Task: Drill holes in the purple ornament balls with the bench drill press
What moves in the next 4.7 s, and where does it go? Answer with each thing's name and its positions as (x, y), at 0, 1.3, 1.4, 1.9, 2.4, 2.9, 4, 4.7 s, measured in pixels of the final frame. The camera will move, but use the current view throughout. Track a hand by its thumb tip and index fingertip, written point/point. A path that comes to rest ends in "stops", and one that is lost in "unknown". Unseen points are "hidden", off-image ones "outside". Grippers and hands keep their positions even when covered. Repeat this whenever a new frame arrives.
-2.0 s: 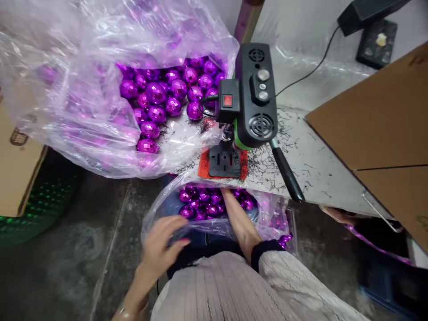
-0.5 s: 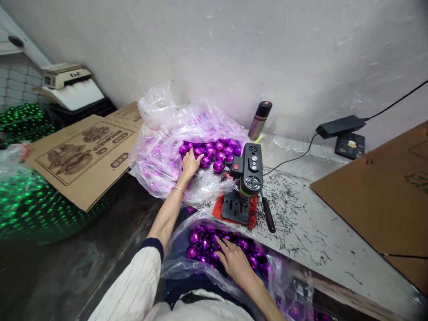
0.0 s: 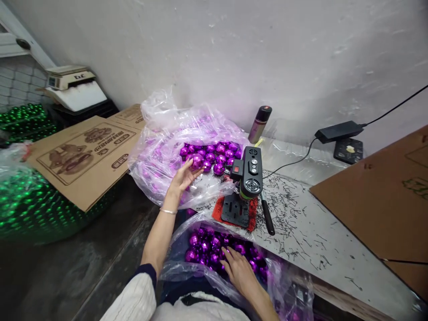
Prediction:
drill press lever with black grip: (267, 217) (267, 217) (267, 217) (259, 225) (258, 226) (270, 219) (266, 222) (266, 222)
purple ornament ball: (197, 161) (238, 203) (238, 203) (238, 203) (238, 203) (237, 207) hidden hidden
purple ornament ball: (219, 169) (219, 169) (219, 169) (219, 169) (219, 169) (219, 169) (215, 194) (233, 202)
left hand: (194, 158)/(196, 155) (241, 212)/(236, 195) (241, 212)/(236, 195) (242, 213)/(236, 196) (241, 212)/(236, 195) (241, 221)/(235, 201) (215, 192)/(215, 187) (238, 210)/(233, 194)
right hand: (223, 259)/(220, 247) (259, 234)/(283, 222) (254, 224)/(277, 210) (255, 222)/(248, 225) (255, 223)/(249, 225) (263, 208)/(255, 218) (261, 209)/(252, 218) (260, 211)/(251, 217)

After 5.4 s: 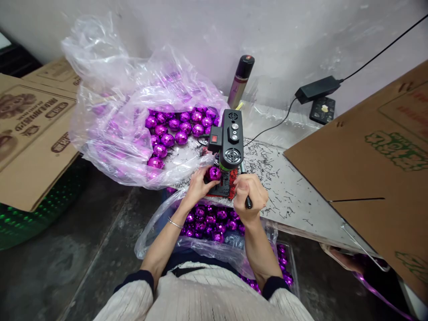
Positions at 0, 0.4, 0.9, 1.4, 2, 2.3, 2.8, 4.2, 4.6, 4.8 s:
purple ornament ball: (214, 173) (220, 176) (221, 176) (219, 177) (220, 177) (214, 193) hidden hidden hidden hidden
purple ornament ball: (155, 164) (155, 164) (155, 164) (155, 164) (155, 164) (155, 164) (153, 164) (213, 174) (219, 177) (219, 177)
left hand: (218, 181)/(212, 166) (223, 183)/(217, 168) (226, 182)/(219, 169) (226, 183)/(219, 170) (226, 183)/(219, 169) (225, 208)/(217, 184) (161, 160)/(154, 158) (218, 179)/(210, 168) (224, 184)/(217, 169) (223, 184)/(216, 168)
right hand: (241, 182)/(233, 190) (241, 183)/(233, 191) (238, 187)/(231, 194) (236, 194)/(228, 196) (239, 191)/(230, 196) (243, 183)/(234, 194) (239, 186)/(231, 196) (246, 176)/(237, 186) (243, 180)/(235, 189) (239, 187)/(231, 194)

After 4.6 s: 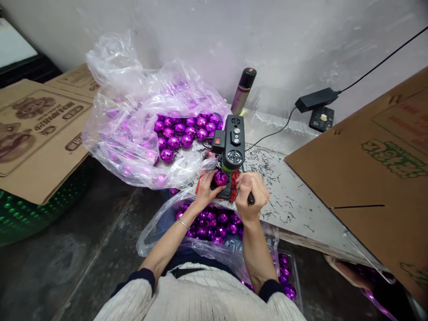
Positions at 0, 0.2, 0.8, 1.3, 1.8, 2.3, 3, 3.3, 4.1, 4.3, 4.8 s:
drill press lever with black grip: (249, 192) (244, 195) (239, 197) (241, 197) (243, 195) (243, 196) (244, 195) (251, 189) (251, 190) (247, 193) (240, 197)
purple ornament ball: (221, 178) (221, 178) (221, 178) (221, 179) (215, 213) hidden hidden hidden hidden hidden hidden
purple ornament ball: (167, 155) (167, 155) (167, 155) (167, 155) (167, 155) (181, 153) (192, 154) (197, 164) (221, 178) stops
left hand: (226, 186)/(219, 171) (225, 186)/(219, 171) (225, 186)/(219, 171) (226, 186)/(220, 170) (207, 198)/(204, 181) (183, 152)/(178, 147) (196, 152)/(191, 148) (195, 162)/(198, 159) (226, 186)/(220, 169) stops
right hand: (244, 180)/(236, 188) (240, 187)/(232, 194) (238, 194)/(230, 195) (241, 190)/(232, 195) (241, 186)/(232, 195) (240, 186)/(232, 196) (241, 185)/(232, 193) (247, 176)/(238, 187) (246, 178)/(237, 187) (243, 181)/(236, 190) (237, 192)/(230, 195)

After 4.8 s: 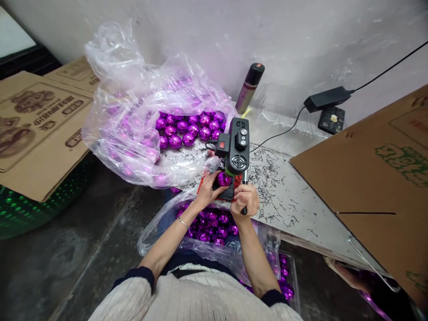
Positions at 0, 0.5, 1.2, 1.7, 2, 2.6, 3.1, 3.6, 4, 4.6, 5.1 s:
drill press lever with black grip: (244, 202) (238, 200) (247, 200) (246, 200) (247, 201) (257, 194) (256, 195) (254, 198) (244, 201) stops
purple ornament ball: (224, 179) (224, 179) (208, 224) hidden hidden hidden hidden hidden hidden hidden hidden
purple ornament ball: (189, 139) (189, 139) (189, 139) (197, 141) (187, 145) (209, 177) (221, 180) (224, 178) stops
left hand: (227, 187)/(222, 171) (226, 187)/(222, 171) (197, 160)/(193, 148) (201, 146)/(201, 137) (190, 145)/(186, 137) (216, 181)/(205, 167) (226, 189)/(221, 172) stops
right hand: (241, 196)/(233, 198) (238, 199)/(231, 199) (244, 191)/(236, 199) (243, 191)/(235, 199) (244, 191)/(235, 200) (252, 180)/(242, 190) (251, 183)/(240, 192) (249, 186)/(240, 194) (240, 196)/(233, 198) stops

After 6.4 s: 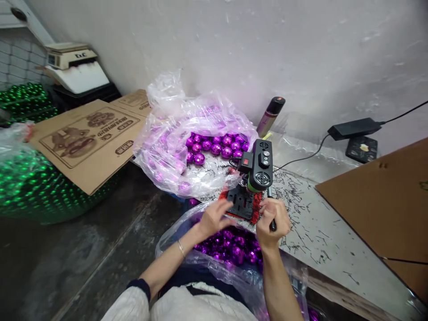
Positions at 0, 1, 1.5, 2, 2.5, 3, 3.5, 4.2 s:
purple ornament ball: (199, 159) (217, 170) (237, 196) (242, 194) (243, 196) (243, 196) (243, 200) hidden
purple ornament ball: (189, 158) (189, 158) (189, 158) (189, 158) (189, 158) (189, 158) (189, 158) (192, 149)
left hand: (235, 223)/(231, 203) (221, 174)/(213, 162) (240, 201)/(234, 188) (246, 201)/(242, 187) (246, 203)/(243, 188) (246, 203)/(242, 189) (246, 213)/(241, 192) (200, 154)/(197, 146)
right hand: (269, 206)/(259, 215) (268, 205)/(260, 214) (269, 206)/(260, 215) (269, 206)/(260, 214) (263, 212)/(254, 215) (261, 214)/(253, 215) (274, 203)/(263, 212) (267, 207)/(258, 216)

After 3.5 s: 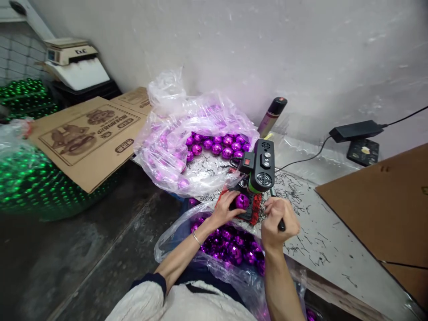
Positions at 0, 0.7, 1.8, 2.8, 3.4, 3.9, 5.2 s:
drill press lever with black grip: (279, 217) (270, 222) (278, 216) (275, 219) (271, 220) (266, 220) (261, 222)
purple ornament ball: (189, 157) (193, 149) (239, 197) (242, 197) stops
left hand: (245, 214)/(240, 193) (200, 154)/(198, 146) (243, 203)/(237, 190) (244, 205)/(241, 190) stops
right hand: (274, 205)/(263, 214) (266, 209)/(258, 218) (274, 203)/(265, 213) (270, 207)/(262, 215) (267, 210)/(257, 215) (262, 214)/(254, 217) (259, 216)/(251, 219)

